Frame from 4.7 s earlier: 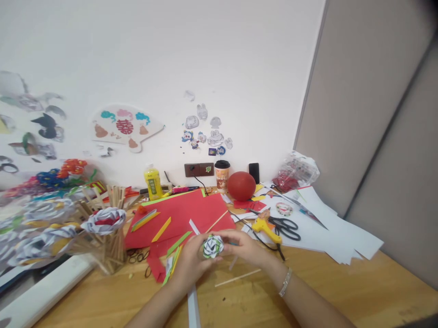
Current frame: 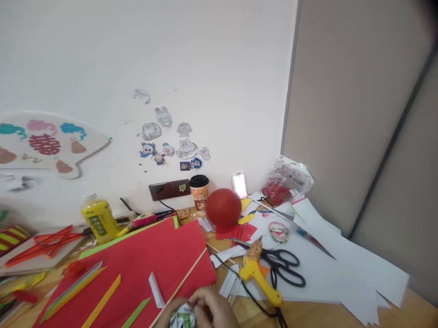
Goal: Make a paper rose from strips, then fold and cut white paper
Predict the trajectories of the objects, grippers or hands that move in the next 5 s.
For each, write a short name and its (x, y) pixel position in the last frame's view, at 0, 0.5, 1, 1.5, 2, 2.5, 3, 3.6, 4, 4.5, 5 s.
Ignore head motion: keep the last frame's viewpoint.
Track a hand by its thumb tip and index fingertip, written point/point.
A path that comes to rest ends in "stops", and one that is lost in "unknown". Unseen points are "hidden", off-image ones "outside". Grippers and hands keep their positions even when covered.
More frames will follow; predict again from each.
white and green paper rose: hidden outside outside outside (181, 324) stops

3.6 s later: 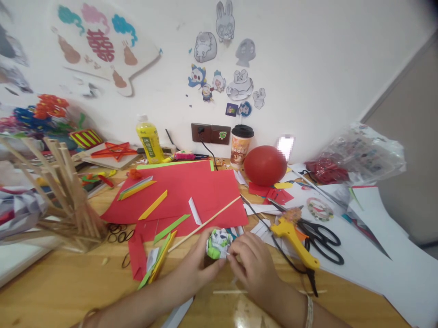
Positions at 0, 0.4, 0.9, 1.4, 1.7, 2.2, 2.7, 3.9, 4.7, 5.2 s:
left hand: (226, 257)/(227, 235) (223, 256)/(224, 234) (223, 251)/(222, 231) (224, 252)/(225, 234) (225, 252)/(225, 234) (225, 253)/(225, 234) (220, 250)/(224, 236) (224, 255)/(221, 230) (220, 253)/(218, 225) (221, 253)/(218, 226)
right hand: (231, 251)/(228, 258) (228, 253)/(226, 258) (232, 250)/(226, 251) (230, 249)/(228, 254) (229, 250)/(227, 255) (228, 251)/(229, 255) (236, 247)/(232, 242) (229, 252)/(227, 255) stops

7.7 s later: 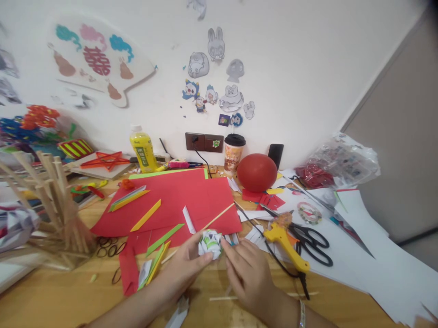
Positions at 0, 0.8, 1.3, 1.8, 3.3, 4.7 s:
white and green paper rose: (210, 244) (211, 239) (212, 239) (216, 247) (215, 252) (212, 248)
left hand: (215, 252)/(216, 235) (207, 246)/(213, 226) (206, 243)/(213, 224) (215, 264)/(221, 236) (215, 267)/(222, 235) (204, 250)/(215, 228)
right hand: (231, 263)/(220, 240) (229, 267)/(218, 241) (232, 269)/(217, 248) (229, 263)/(220, 246) (227, 252)/(225, 259) (235, 266)/(221, 249)

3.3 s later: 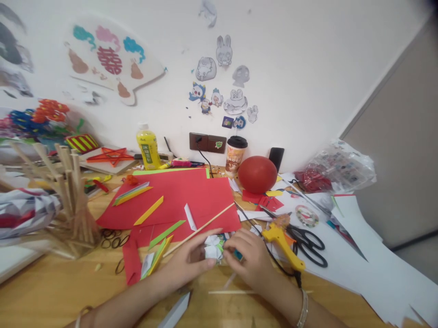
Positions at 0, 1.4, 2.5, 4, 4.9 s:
white and green paper rose: (215, 248) (213, 243) (213, 256) (210, 255) (214, 261)
left hand: (215, 261)/(222, 232) (205, 245)/(215, 225) (210, 250)/(221, 237) (211, 251)/(220, 237) (213, 259)/(225, 243)
right hand: (226, 248)/(224, 254) (234, 261)/(221, 244) (231, 255)/(224, 257) (224, 254)/(220, 247) (228, 262)/(220, 251)

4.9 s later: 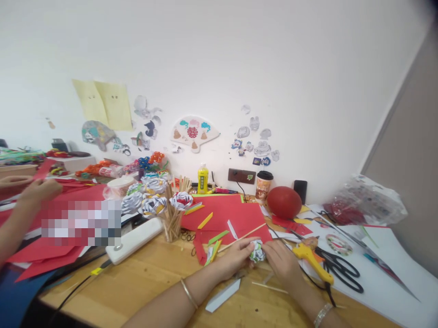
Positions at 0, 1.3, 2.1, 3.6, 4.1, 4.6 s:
right hand: (267, 252)/(260, 247) (266, 250)/(262, 250) (262, 256)/(261, 259) (260, 253)/(257, 257) (259, 254)/(261, 260) (259, 254)/(261, 259)

